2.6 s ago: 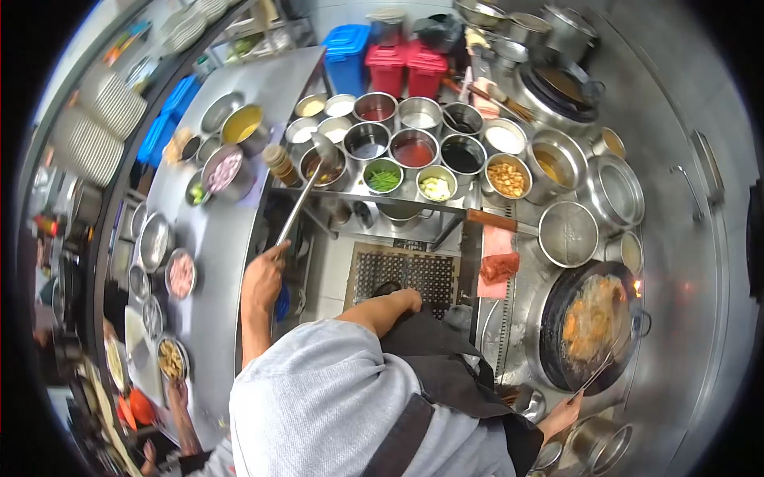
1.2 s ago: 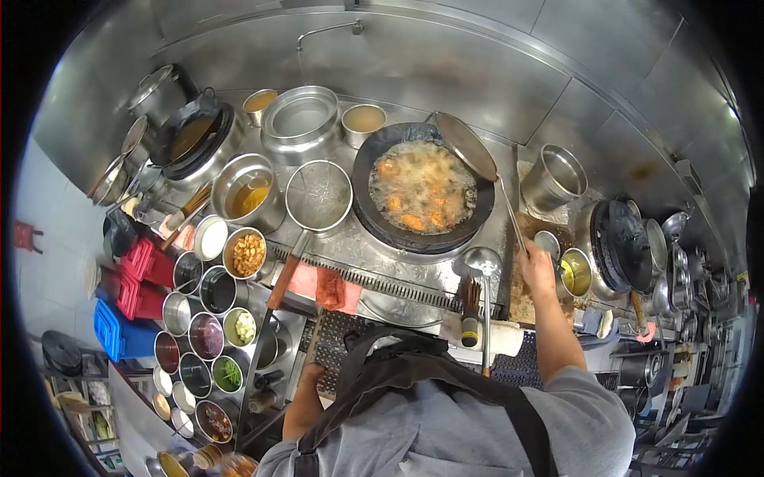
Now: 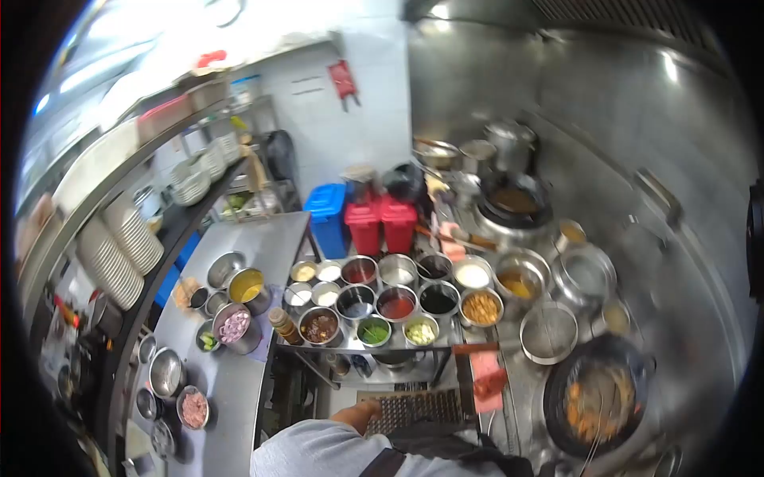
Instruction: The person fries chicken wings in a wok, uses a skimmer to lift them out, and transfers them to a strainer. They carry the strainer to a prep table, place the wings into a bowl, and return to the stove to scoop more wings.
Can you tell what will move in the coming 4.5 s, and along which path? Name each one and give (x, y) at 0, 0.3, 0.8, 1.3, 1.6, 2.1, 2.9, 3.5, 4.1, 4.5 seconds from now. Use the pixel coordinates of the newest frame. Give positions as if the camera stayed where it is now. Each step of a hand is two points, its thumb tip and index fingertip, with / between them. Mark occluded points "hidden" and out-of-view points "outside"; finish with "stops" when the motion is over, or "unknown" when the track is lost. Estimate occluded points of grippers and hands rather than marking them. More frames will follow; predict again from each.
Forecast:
wire mesh skimmer with metal handle: (609, 391) (639, 386) (632, 407) (626, 391) (640, 394) (634, 387) (617, 408) (605, 362) (614, 370) (618, 375)
batch of chicken wings: (594, 408) (594, 408) (595, 394) (591, 386) (595, 396) (593, 390) (596, 389) (597, 397) stops
left hand: (375, 419)/(379, 412) (402, 420)/(401, 416) (392, 395)/(394, 393) (380, 388)/(386, 395) (399, 391)/(400, 393) (377, 394)/(379, 398) (395, 391)/(401, 393) (389, 392)/(388, 393) (381, 391)/(380, 395) (393, 392)/(395, 394)
right hand: (581, 472)/(585, 471) outside/(602, 471) (573, 462)/(569, 463) (572, 447)/(570, 446) (584, 458)/(580, 459) outside/(585, 476) outside (562, 450)/(562, 448) (560, 455)/(555, 455) (561, 459)/(563, 455)

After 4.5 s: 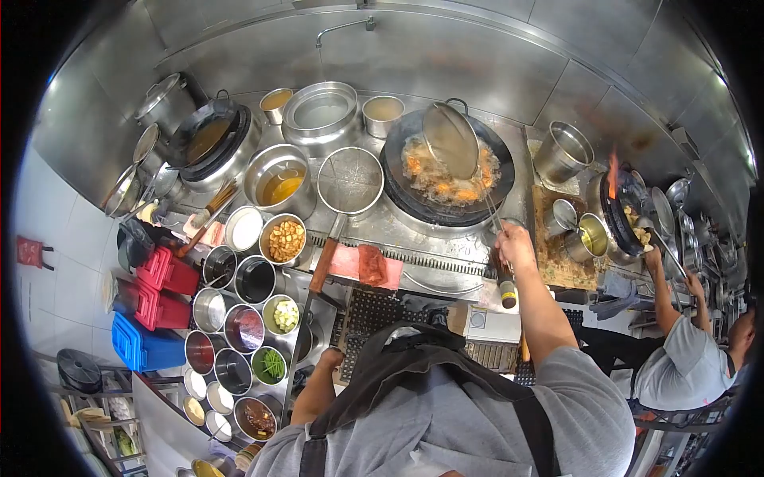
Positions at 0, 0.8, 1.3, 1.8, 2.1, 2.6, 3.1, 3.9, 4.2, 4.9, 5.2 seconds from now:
wire mesh skimmer with metal handle: (451, 141) (490, 144) (475, 153) (472, 132) (462, 136) (452, 156) (435, 147) (484, 150) (488, 118) (488, 117) (492, 150)
left hand: (342, 359)/(345, 357) (332, 372)/(342, 367) (338, 355)/(338, 355) (341, 365)/(345, 364) (337, 365)/(341, 363) (341, 365)/(344, 364) (338, 362)/(343, 360) (334, 358)/(341, 353) (331, 360)/(335, 355) (328, 373)/(337, 367) (329, 366)/(337, 361)
right hand: (500, 234)/(496, 230) (521, 225)/(519, 225) (520, 254)/(517, 256) (527, 236)/(526, 225) (519, 224)/(517, 215) (525, 238)/(522, 230) (513, 251)/(508, 242) (524, 240)/(523, 235) (530, 208)/(529, 199) (535, 200)/(531, 193) (515, 224)/(513, 225)

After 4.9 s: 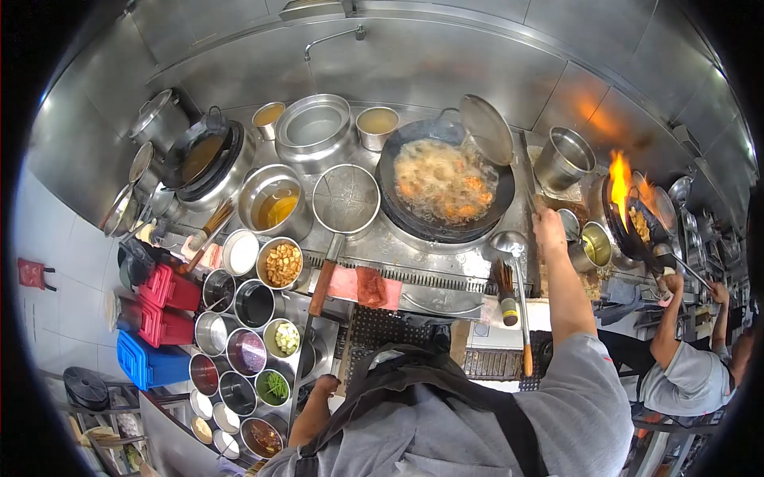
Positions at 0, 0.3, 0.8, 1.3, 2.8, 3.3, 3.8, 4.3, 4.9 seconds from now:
wire mesh skimmer with metal handle: (486, 130) (490, 165) (458, 171) (482, 177) (466, 164) (449, 159) (455, 138) (443, 156) (448, 170)
batch of chicken wings: (444, 181) (442, 178) (427, 179) (444, 185) (443, 182) (440, 185) (446, 178) (443, 188) (443, 187)
left hand: (332, 389)/(341, 383) (333, 383)/(340, 378) (332, 385)/(340, 381) (338, 381)/(343, 377) (338, 371)/(344, 366) (339, 391)/(340, 390) (341, 369)/(343, 368) (340, 395)/(345, 391) (366, 376)/(364, 376)
right hand: (536, 217)/(532, 209) (516, 241)/(513, 242) (480, 248)/(478, 248) (508, 262)/(506, 263) (524, 245)/(524, 232) (513, 265)/(512, 253) (512, 220)/(510, 206) (515, 238)/(512, 220) (451, 311)/(460, 313)

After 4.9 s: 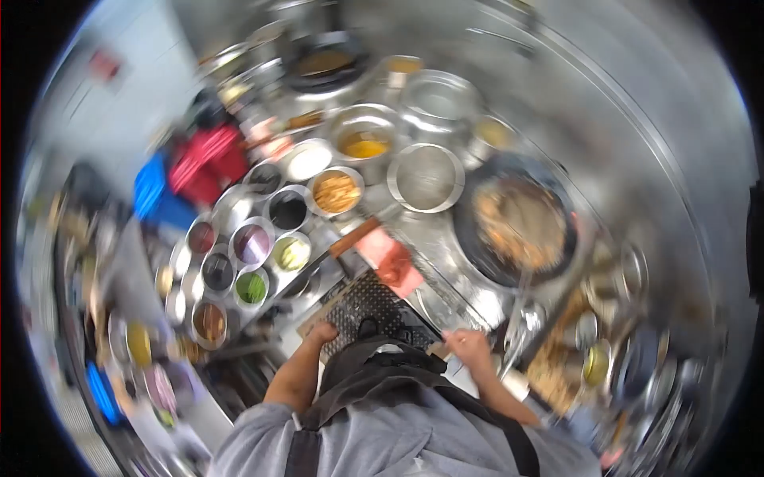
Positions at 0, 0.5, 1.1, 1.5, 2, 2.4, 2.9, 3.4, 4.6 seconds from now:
left hand: (336, 334)/(333, 334) (322, 403)/(320, 402) (245, 409)/(241, 404) (229, 415)/(213, 415) (233, 407)/(213, 413) (230, 413)/(212, 415) (231, 412)/(212, 415) (221, 417)/(206, 416) (222, 413)/(206, 413)
right hand: (450, 331)/(456, 339) outside (180, 400)/(177, 396) (316, 345)/(315, 342) (298, 328)/(300, 328) (298, 306)/(303, 305) (282, 328)/(281, 327) (287, 330)/(285, 330) (295, 330)/(292, 326)

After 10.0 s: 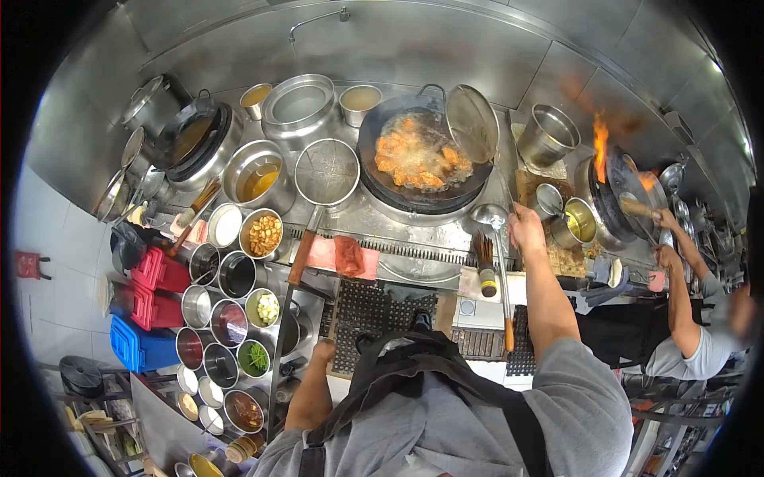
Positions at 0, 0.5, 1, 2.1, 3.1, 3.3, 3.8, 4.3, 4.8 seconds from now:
wire mesh skimmer with metal handle: (472, 124) (449, 114) (439, 102) (453, 121) (482, 192) (452, 198) (396, 121) (421, 109) (430, 114)
batch of chicken wings: (419, 154) (419, 154) (419, 154) (419, 154) (445, 181) (451, 178) (433, 152) (416, 151) (422, 155)
left hand: (336, 348)/(333, 348) (426, 321)/(423, 317) (361, 334)/(357, 330) (320, 346)/(316, 346) (373, 274)/(371, 274) (376, 270)/(375, 270) (315, 317)/(315, 317) (318, 356)/(318, 355) (323, 334)/(319, 335)
right hand: (514, 217)/(512, 204) (511, 207)/(507, 198) (488, 193)/(483, 184) (505, 216)/(507, 206) (473, 271)/(470, 267) (458, 278)/(456, 269) (445, 211)/(441, 199) (488, 182)/(484, 173) (508, 217)/(503, 204)

